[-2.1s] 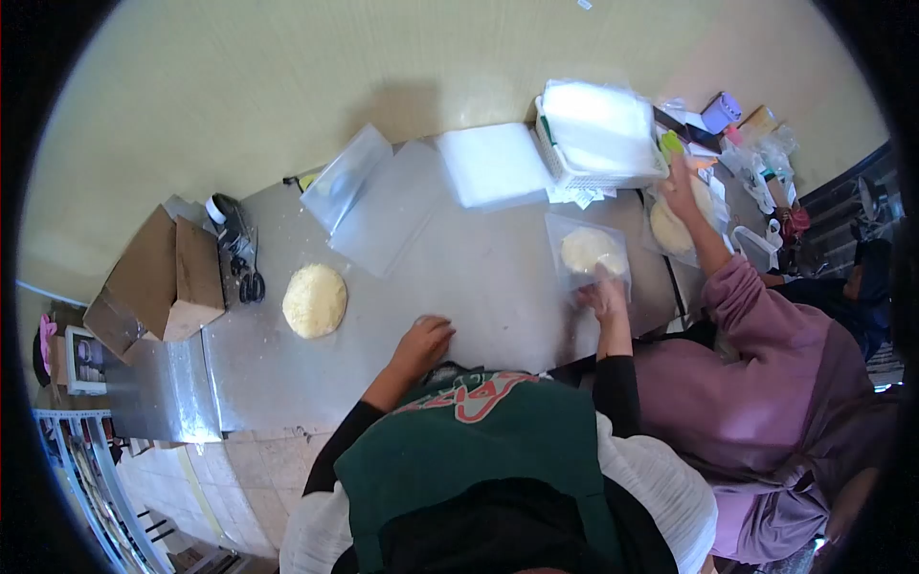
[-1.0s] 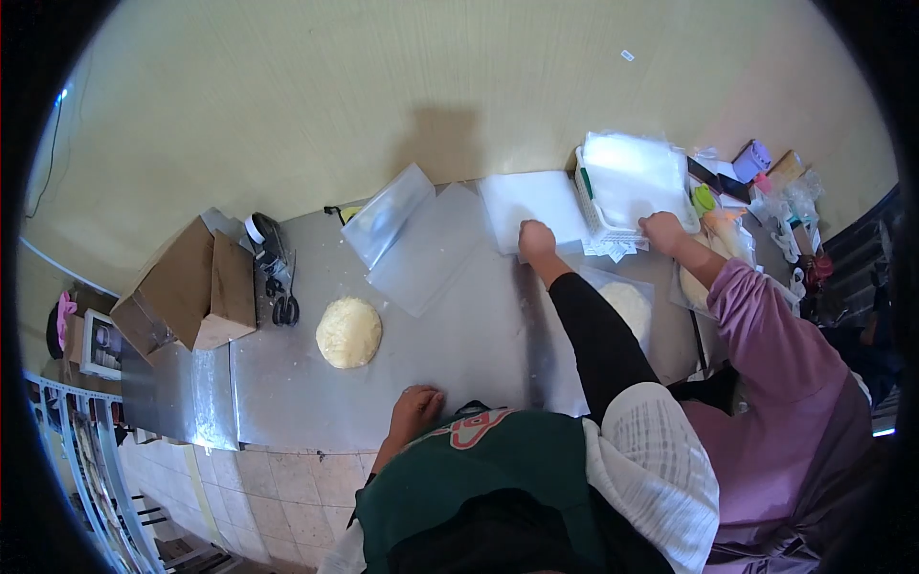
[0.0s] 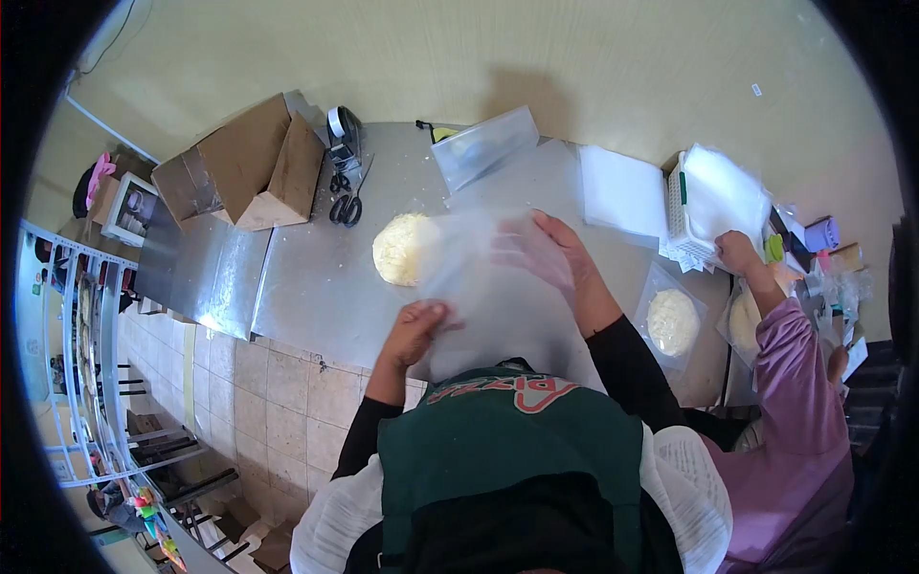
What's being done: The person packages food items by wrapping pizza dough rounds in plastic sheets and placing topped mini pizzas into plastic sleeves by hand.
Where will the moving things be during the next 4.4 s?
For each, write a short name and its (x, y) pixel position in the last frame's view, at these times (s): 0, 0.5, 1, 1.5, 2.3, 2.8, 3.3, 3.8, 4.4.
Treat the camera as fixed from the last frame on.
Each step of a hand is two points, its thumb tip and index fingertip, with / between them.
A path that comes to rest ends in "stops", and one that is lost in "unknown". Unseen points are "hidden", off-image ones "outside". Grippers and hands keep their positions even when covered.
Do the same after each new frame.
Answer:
plastic-wrapped pale pizza round: (406, 250) (409, 250) (406, 250) (406, 245) (554, 290) (618, 332) (542, 335) (545, 333) (551, 330)
clear plastic sleeve: (485, 287) (236, 274) (333, 279) (345, 236) (412, 254) (545, 268) (567, 267) (576, 264) (576, 264)
left hand: (439, 310)/(448, 309) (260, 318)/(256, 330) (337, 258)/(335, 265) (367, 236)/(364, 245) (418, 273)/(413, 268) (532, 309)/(536, 293) (531, 283)/(534, 265) (529, 285)/(538, 260) (536, 288)/(544, 257)
right hand: (542, 210)/(527, 222) (431, 246)/(431, 248) (423, 255)/(434, 258) (417, 248)/(438, 248) (589, 294)/(562, 278) (652, 337)/(627, 312) (582, 315)/(546, 308) stops

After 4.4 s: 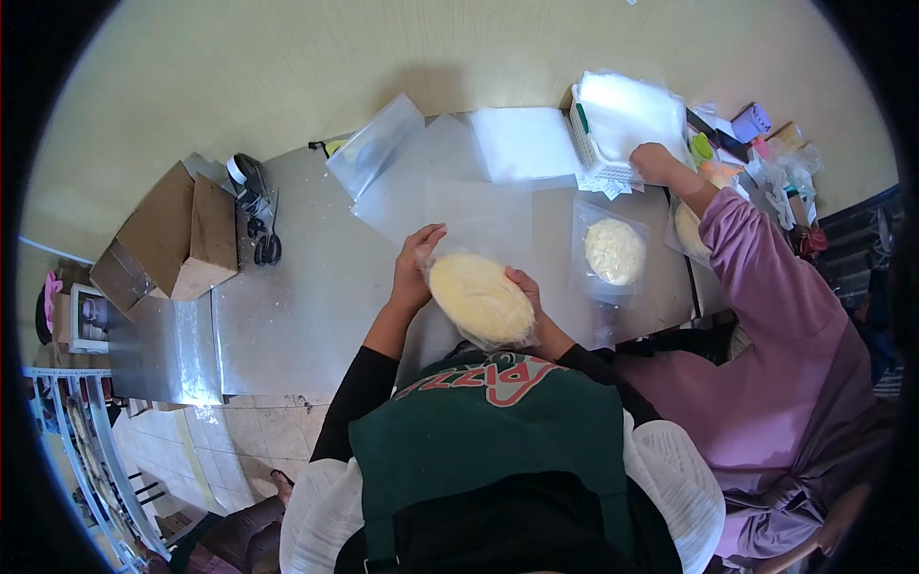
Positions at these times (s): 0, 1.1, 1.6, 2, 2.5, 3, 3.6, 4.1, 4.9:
plastic-wrapped pale pizza round: (481, 298) (508, 249) (621, 239) (626, 232) (632, 223) stops
clear plastic sleeve: (478, 225) (514, 235) (617, 235) (626, 232) (629, 225) (629, 222) stops
left hand: (450, 262)/(446, 230) (489, 317)/(506, 299) (491, 320)/(505, 311) (451, 324)/(459, 316) (400, 334)/(400, 325) (402, 334)/(401, 328) (404, 332)/(402, 325) (405, 332)/(402, 323) (360, 206)/(345, 203)
right hand: (507, 267)/(472, 274) (524, 256)/(516, 243) (628, 249)/(625, 239) (628, 238)/(626, 236) (654, 265)/(656, 269) (639, 172)/(641, 166) (665, 243)/(678, 236) (501, 203)/(501, 182) (501, 227)/(506, 210)

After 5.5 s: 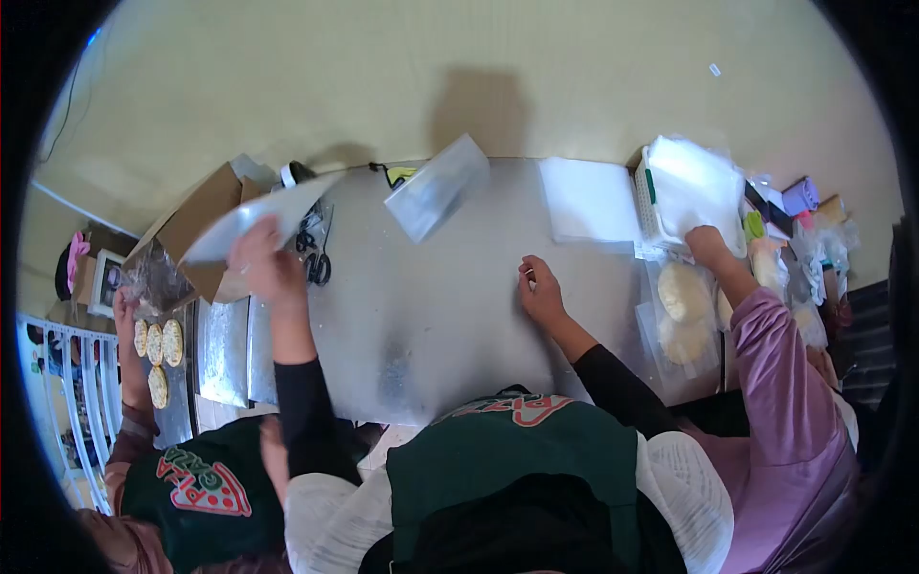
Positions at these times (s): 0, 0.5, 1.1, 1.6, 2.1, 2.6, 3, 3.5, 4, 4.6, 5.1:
long translucent plastic sheet: (258, 220) (312, 212) (397, 267) (441, 213) (471, 340) (511, 346) (505, 346) (500, 340) (503, 338) (503, 338) (533, 334)
shiny bundle of clear plastic sleeves: (437, 188) (437, 188) (437, 188) (437, 188) (437, 188) (437, 188) (437, 188) (437, 188) (446, 184) (565, 164) (748, 152)
left hand: (275, 235)/(276, 221) (243, 203)/(244, 189) (282, 251)/(272, 236) (299, 263)/(329, 245) (343, 302)/(407, 296) (435, 359)/(441, 339) (448, 361)/(442, 345) (400, 224)/(375, 222) (413, 209)/(407, 207) (537, 171)/(540, 156) (712, 140)/(711, 128)
right hand: (524, 274)/(526, 257) (499, 294)/(509, 261) (472, 280)/(464, 241) (410, 308)/(386, 277) (532, 304)/(513, 293) (567, 313)/(572, 311) (572, 314)/(578, 307) (577, 318)/(585, 309) (577, 319)/(587, 308) (578, 320)/(585, 313) (585, 318)/(590, 313)

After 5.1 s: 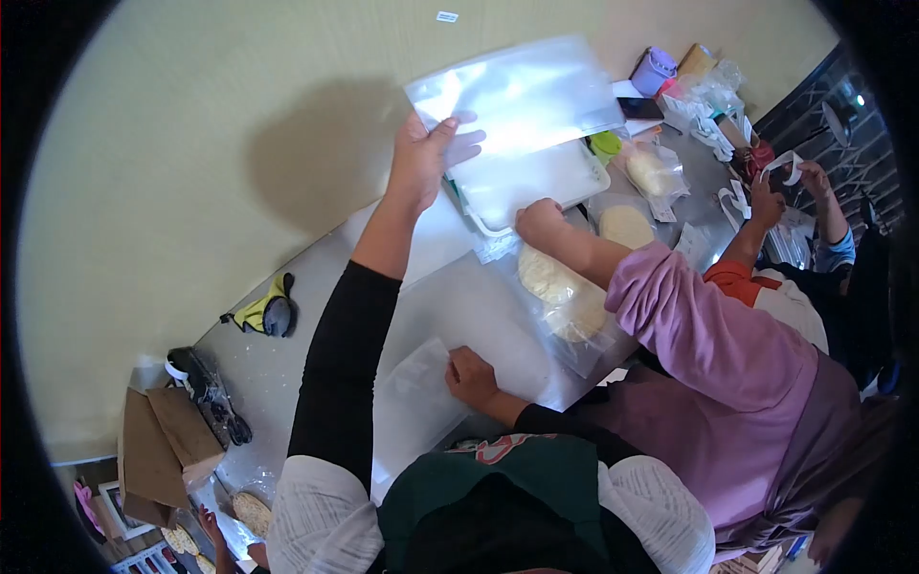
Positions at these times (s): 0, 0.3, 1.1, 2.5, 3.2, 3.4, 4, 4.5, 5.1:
long translucent plastic sheet: (414, 406) (420, 398) (399, 359) (391, 361) (384, 361) (379, 363) (330, 363) (293, 363) (290, 350)
shiny bundle of clear plastic sleeves: (514, 100) (511, 141) stops
white stack of square plastic sleeves: (435, 238) (435, 238) (435, 238) (435, 238) (435, 238) (435, 238) (435, 238) (435, 238) (405, 210)
left hand: (458, 121)/(454, 104) (455, 169)/(431, 152) (381, 401)/(328, 395) (346, 404)/(337, 408) (339, 408)/(334, 393) (337, 410)/(332, 395) (293, 421)/(287, 408) (275, 426)/(269, 416) (279, 406)/(271, 393)
right hand: (453, 366)/(454, 359) (454, 364)/(455, 356) (445, 210)/(447, 184) (488, 216)/(479, 179) (495, 175)/(488, 168) (501, 173)/(485, 161) (406, 274)/(381, 243) (396, 285)/(375, 268) (413, 224)/(414, 206)

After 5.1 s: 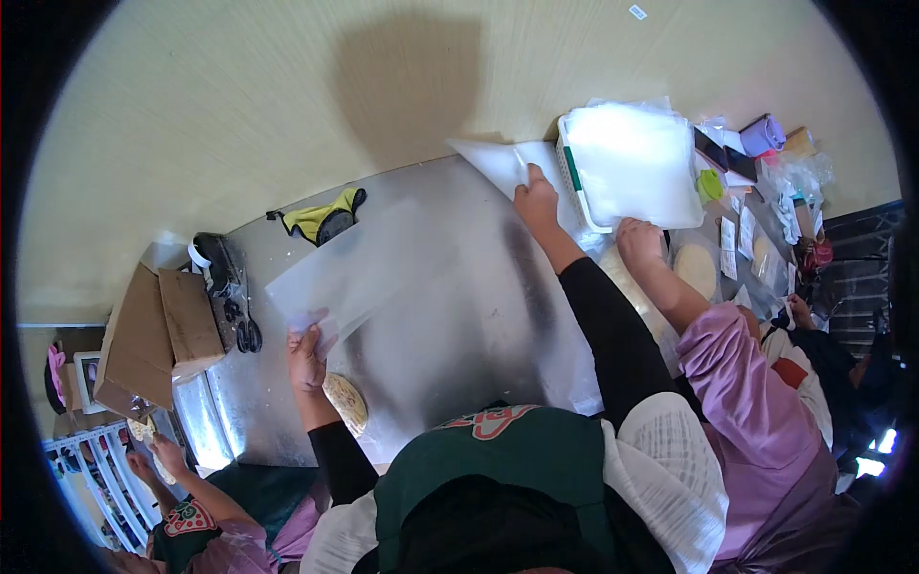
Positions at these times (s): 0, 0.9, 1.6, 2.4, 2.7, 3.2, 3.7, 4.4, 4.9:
long translucent plastic sheet: (349, 273) (422, 203) stops
white stack of square plastic sleeves: (510, 169) (505, 192) stops
clear plastic sleeve: hidden hidden (490, 368) (515, 402) (526, 467) (535, 491) (545, 517) (528, 505) (463, 520)
left hand: (314, 329)/(308, 311) (404, 234)/(382, 211) (440, 319)/(420, 290) (451, 354)/(455, 328) (468, 427)/(469, 412) (496, 472)/(488, 462) (530, 511)/(532, 503) (488, 510)/(495, 507) (436, 541)/(442, 532)
right hand: (522, 188)/(529, 170) (489, 247)/(484, 222) (514, 366)/(508, 355) (570, 476)/(566, 468) (565, 522)/(568, 514) (541, 528)/(548, 528) (528, 540)/(534, 534) (497, 525)/(501, 518) (467, 535)/(459, 522)

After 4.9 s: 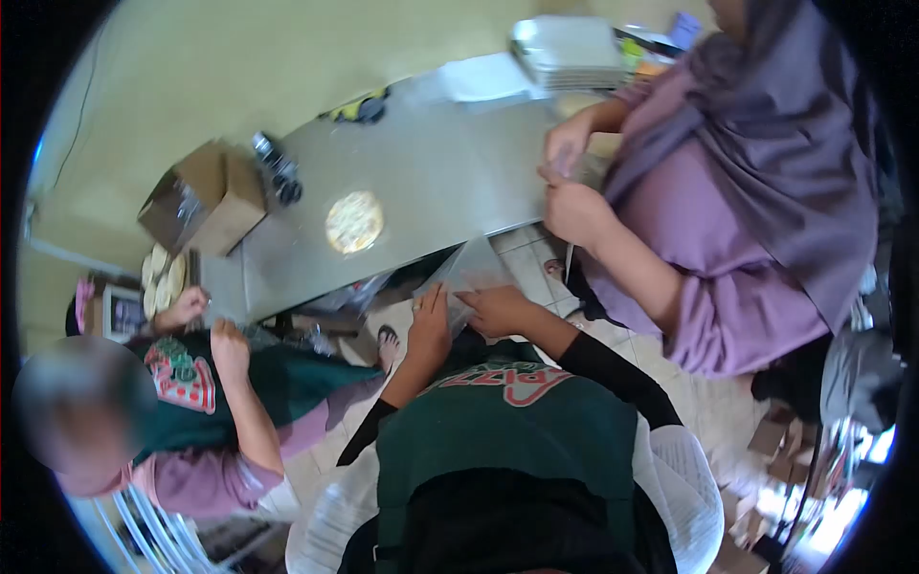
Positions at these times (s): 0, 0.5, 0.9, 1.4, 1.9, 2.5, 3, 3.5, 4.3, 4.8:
clear plastic sleeve: (467, 276) (280, 237) (272, 217) (270, 209) (299, 167) (398, 110) (417, 124) (423, 119) (490, 147) (517, 112)
wrapped topped mini pizza: (353, 221) (353, 221) (351, 221) (345, 221) (384, 185) (406, 168) (413, 185) (437, 178) (488, 155) (517, 128)
left hand: (438, 320)/(443, 286) (286, 295)/(255, 265) (274, 269)/(249, 241) (278, 262)/(256, 233) (294, 203)/(278, 174) (386, 141)/(377, 107) (390, 146)/(395, 109) (403, 157)/(412, 119) (482, 181)/(499, 149) (502, 163)/(518, 133)
right hand: (476, 313)/(465, 292) (394, 215)/(398, 204) (362, 213)/(383, 205) (346, 211)/(355, 207) (399, 172)/(388, 174) (424, 139)/(394, 147) (429, 152)/(398, 161) (460, 159)/(435, 157) (500, 162)/(494, 160) (518, 135)/(510, 138)

